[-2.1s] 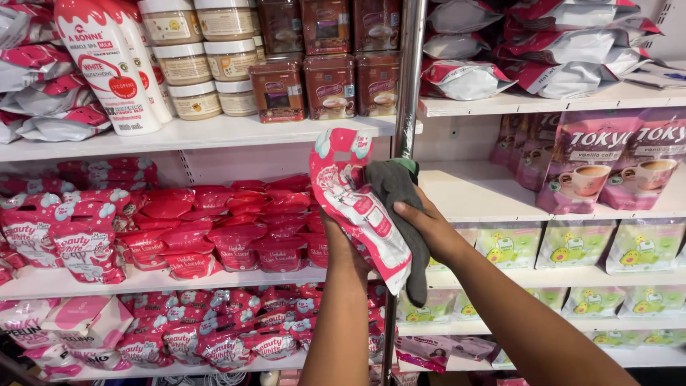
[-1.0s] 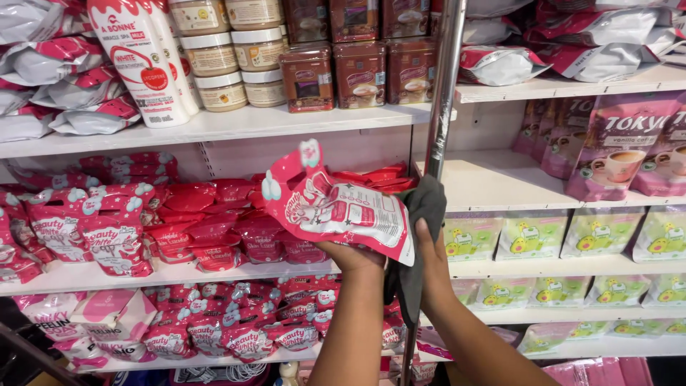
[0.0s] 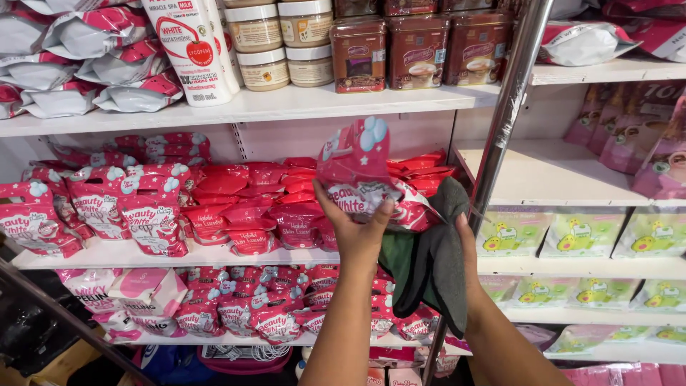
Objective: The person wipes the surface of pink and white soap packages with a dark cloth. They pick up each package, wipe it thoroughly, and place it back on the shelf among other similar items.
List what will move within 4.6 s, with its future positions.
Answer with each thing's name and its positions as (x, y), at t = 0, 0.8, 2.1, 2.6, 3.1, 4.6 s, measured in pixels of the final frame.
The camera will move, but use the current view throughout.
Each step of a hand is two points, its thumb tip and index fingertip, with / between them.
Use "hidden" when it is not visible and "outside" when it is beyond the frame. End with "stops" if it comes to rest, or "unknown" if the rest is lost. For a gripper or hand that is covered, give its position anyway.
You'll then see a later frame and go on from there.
pink and white soap pouch: (370, 182) (339, 183) (192, 184) (184, 217) (130, 236) outside
dark grey and green cloth: (434, 257) (411, 240) hidden (258, 188) stops
left hand: (389, 203)/(316, 182) (354, 207)/(326, 191) (204, 217)/(194, 185) (181, 238)/(176, 197) (131, 248)/(47, 183) outside
right hand: (461, 215)/(427, 212) (410, 205)/(396, 204) (197, 190)/(193, 167) (201, 239)/(198, 187) (162, 243)/(174, 194) outside

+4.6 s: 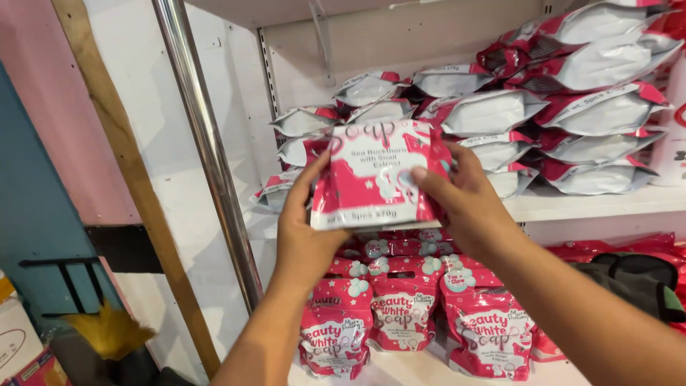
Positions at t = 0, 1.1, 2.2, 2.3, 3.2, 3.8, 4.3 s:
pink and white soap pouch: (381, 175) (369, 167) (364, 164) stops
dark grey and green cloth: (627, 284) (627, 284) (627, 284) (627, 284) (583, 299) (621, 279) outside
left hand: (366, 217)/(330, 150) (357, 170)/(334, 160) (361, 218)/(340, 212) (389, 249)/(369, 247) outside/(617, 328) outside/(598, 305) outside/(669, 245)
right hand: (422, 172)/(435, 146) (390, 243)/(384, 195) (433, 267)/(427, 231) (465, 274)/(462, 244) (580, 337)/(585, 283) (676, 276)/(666, 256) outside

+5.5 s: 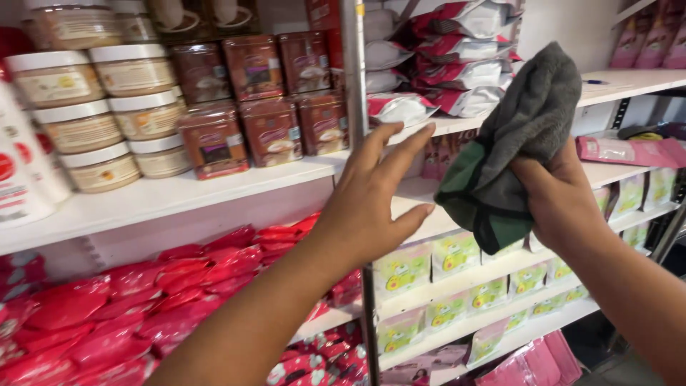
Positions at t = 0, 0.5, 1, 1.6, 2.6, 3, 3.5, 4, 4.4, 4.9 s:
dark grey and green cloth: (514, 145) (535, 69) (575, 35) (556, 54) (560, 48) (575, 52) (467, 185) (423, 195) stops
pink and white soap pouch: (469, 18) (469, 18) (469, 18) (472, 25) (495, 103) (450, 193) (417, 212) (407, 230) (401, 225) (393, 231)
left hand: (428, 212)/(428, 126) (472, 120)/(483, 51) (498, 71)/(491, 29) (473, 54)/outside (478, 139)/(499, 105) (445, 228)/(447, 196) (430, 235)/(409, 211) (415, 234)/(381, 217) (417, 236)/(377, 220) (407, 231)/(376, 213)
right hand: (510, 155)/(516, 117) (532, 60)/(569, 6) (568, 41)/outside (509, 80)/(533, 38) (520, 67)/(546, 31) (548, 78)/(593, 34) (446, 200)/(426, 183) (395, 216)/(380, 196) (395, 203)/(389, 195) (421, 207)/(397, 197)

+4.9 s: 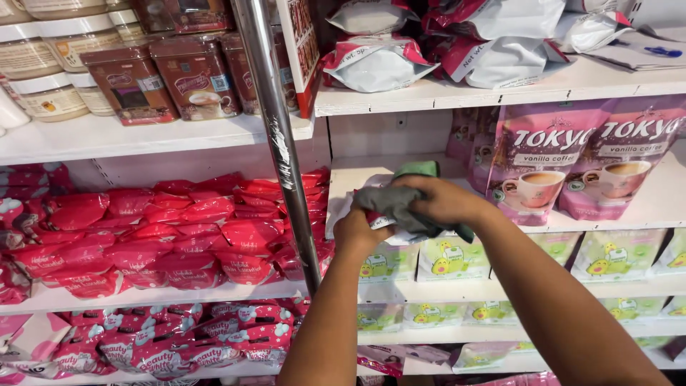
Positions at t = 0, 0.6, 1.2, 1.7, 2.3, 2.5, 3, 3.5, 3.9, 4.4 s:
dark grey and green cloth: (405, 204) (398, 210) (433, 204) (433, 210) (399, 185) (405, 168) (426, 156) (397, 156) (387, 190) (427, 216)
pink and white soap pouch: (384, 225) (387, 219) (391, 213) (388, 199) (395, 222) (399, 216) (398, 207) (397, 214) (402, 223) (391, 191)
left hand: (398, 230)/(372, 198) (386, 231)/(371, 211) (376, 174)/(360, 195) (388, 178)/(381, 167) (363, 190)/(368, 183) (357, 186)/(358, 191) (359, 183)/(360, 189) (366, 192)/(364, 183) (376, 188)/(376, 180) (353, 186)/(356, 182)
right hand: (416, 208)/(389, 189) (407, 236)/(389, 201) (421, 212)/(438, 187) (425, 221)/(433, 194) (378, 185)/(387, 163) (398, 165)/(415, 150) (410, 166)/(414, 154) (406, 171)/(411, 146) (405, 209)/(388, 185) (436, 244)/(433, 209)

